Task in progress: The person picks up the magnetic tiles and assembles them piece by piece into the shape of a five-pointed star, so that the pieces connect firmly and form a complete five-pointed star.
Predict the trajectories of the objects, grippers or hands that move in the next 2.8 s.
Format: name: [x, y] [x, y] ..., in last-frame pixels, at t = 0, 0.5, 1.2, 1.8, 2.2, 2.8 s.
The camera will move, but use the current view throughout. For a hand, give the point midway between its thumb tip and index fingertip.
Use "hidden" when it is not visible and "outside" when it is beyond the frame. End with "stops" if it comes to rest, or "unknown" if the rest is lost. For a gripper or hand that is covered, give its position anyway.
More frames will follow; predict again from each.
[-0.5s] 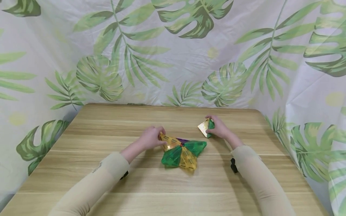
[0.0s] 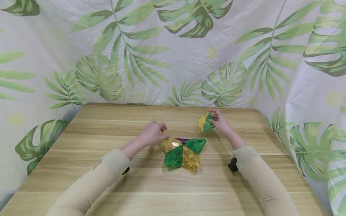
small yellow-green magnetic tile pyramid: [205, 123] [187, 124] [182, 131] [182, 133] [182, 133] [182, 130]
left hand: [162, 133] [174, 118] [172, 127] [167, 129] [156, 135] [154, 134]
right hand: [202, 116] [185, 117] [179, 125] [184, 125] [196, 134] [195, 135]

